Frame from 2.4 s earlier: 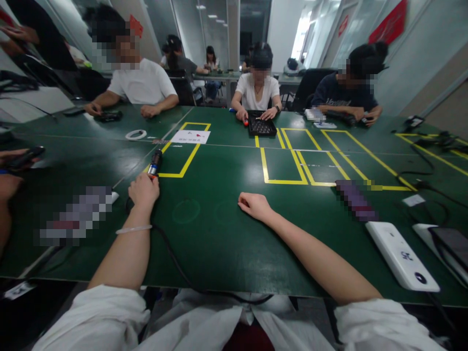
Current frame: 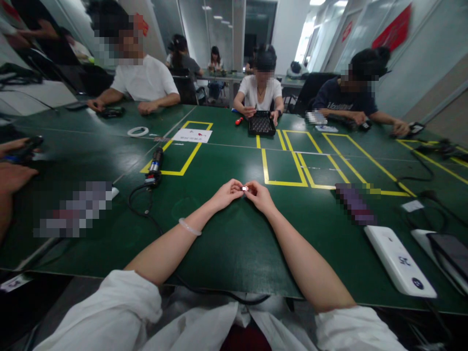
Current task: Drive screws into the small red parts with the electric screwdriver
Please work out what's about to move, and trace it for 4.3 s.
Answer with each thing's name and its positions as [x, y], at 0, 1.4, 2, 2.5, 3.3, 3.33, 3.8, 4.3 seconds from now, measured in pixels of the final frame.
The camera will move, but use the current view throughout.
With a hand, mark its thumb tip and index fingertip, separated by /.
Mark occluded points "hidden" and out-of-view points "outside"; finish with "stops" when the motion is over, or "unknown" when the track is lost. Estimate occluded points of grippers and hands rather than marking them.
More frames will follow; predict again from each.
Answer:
black and blue electric screwdriver: [155, 166] [155, 166] [156, 164] [181, 165] [246, 179] stops
left hand: [244, 194]/[242, 189] [241, 188]/[241, 187] [168, 177]/[153, 171] [194, 181]/[183, 171] [240, 198]/[239, 181] [240, 198]/[239, 181] [240, 199]/[239, 181] [242, 195]/[240, 180]

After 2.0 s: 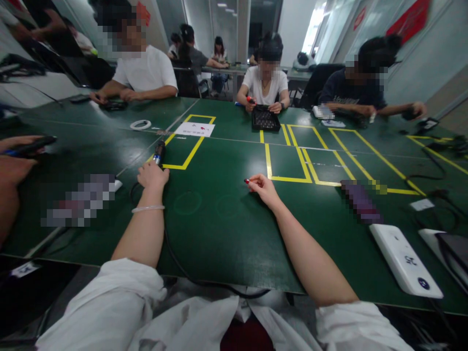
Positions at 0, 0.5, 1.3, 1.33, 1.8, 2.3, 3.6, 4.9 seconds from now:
black and blue electric screwdriver: [158, 157] [183, 159] [249, 174] [249, 174] [248, 173] [249, 173] [166, 155] [162, 157]
left hand: [170, 170]/[155, 164] [196, 175]/[185, 165] [243, 193]/[242, 176] [242, 193]/[242, 176] [242, 194]/[242, 176] [244, 190]/[243, 175] [169, 170]/[160, 165] [244, 184]/[244, 183]
right hand: [249, 184]/[251, 181] [246, 184]/[248, 182] [244, 190]/[247, 187] [244, 191]/[247, 188] [242, 192]/[244, 188] [246, 187]/[245, 186] stops

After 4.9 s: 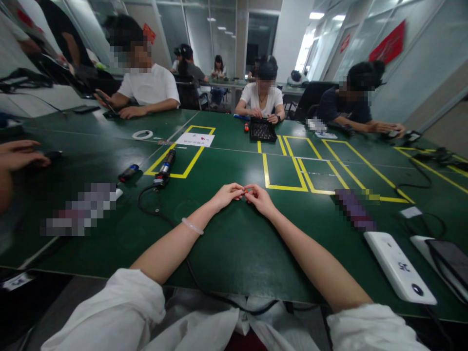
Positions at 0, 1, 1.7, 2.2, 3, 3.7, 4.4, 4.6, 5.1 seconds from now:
black and blue electric screwdriver: [166, 167] [166, 167] [166, 167] [166, 167] [166, 167] [185, 167] [263, 183] [262, 183] [258, 184]
left hand: [243, 192]/[243, 192] [246, 198]/[244, 193] [247, 194]/[246, 192] [247, 195]/[246, 192] [191, 169]/[182, 161] [191, 185]/[179, 180] [249, 202]/[249, 187] stops
right hand: [245, 195]/[244, 190] [246, 197]/[247, 193] [248, 195]/[247, 193] [248, 194]/[249, 190] [249, 195]/[250, 191] [248, 196]/[248, 192] [250, 198]/[253, 196] [250, 200]/[253, 197] [249, 202]/[250, 200]

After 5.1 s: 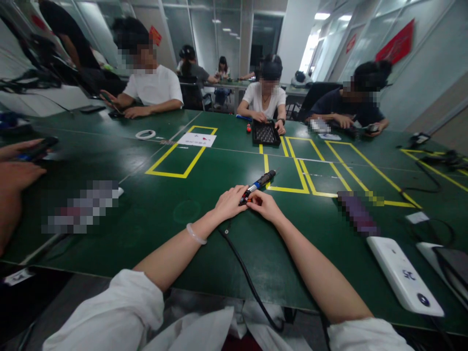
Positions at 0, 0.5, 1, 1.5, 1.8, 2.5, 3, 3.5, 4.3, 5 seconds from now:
black and blue electric screwdriver: [257, 185] [259, 184] [217, 174] [170, 162] stops
left hand: [248, 206]/[249, 187] [252, 202]/[253, 186] [210, 189]/[208, 175] [170, 174]/[162, 166] [169, 173]/[160, 173] [246, 202]/[249, 195] [244, 206]/[245, 196] [244, 203]/[244, 200] [244, 203]/[245, 200] [189, 175]/[182, 164]

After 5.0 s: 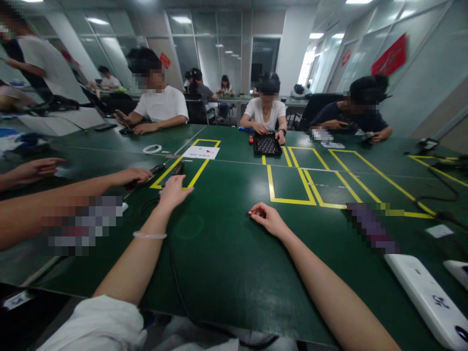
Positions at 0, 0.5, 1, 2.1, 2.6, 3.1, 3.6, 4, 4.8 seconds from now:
black and blue electric screwdriver: [175, 175] [174, 178] [224, 186] [255, 198] [244, 194] [182, 179] [168, 175] [167, 180] [167, 180]
left hand: [193, 188]/[186, 178] [176, 196]/[171, 185] [225, 206]/[221, 192] [254, 220]/[250, 200] [239, 213]/[237, 195] [181, 195]/[175, 184] [166, 188]/[159, 184] [235, 197]/[234, 196] [249, 219]/[250, 212]

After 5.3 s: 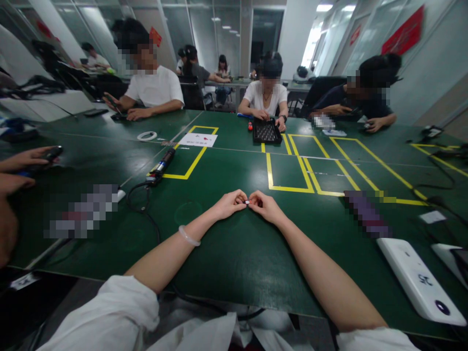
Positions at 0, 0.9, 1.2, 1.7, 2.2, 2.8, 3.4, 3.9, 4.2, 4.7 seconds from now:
black and blue electric screwdriver: [162, 166] [162, 166] [162, 166] [162, 166] [162, 166] [162, 166] [162, 166] [162, 166] [172, 167] [191, 170]
left hand: [247, 207]/[247, 202] [248, 206]/[248, 201] [247, 203]/[248, 200] [249, 205]/[248, 201] [248, 204]/[248, 201] [243, 205]/[248, 201] [245, 204]/[248, 201] [187, 177]/[180, 165] unknown

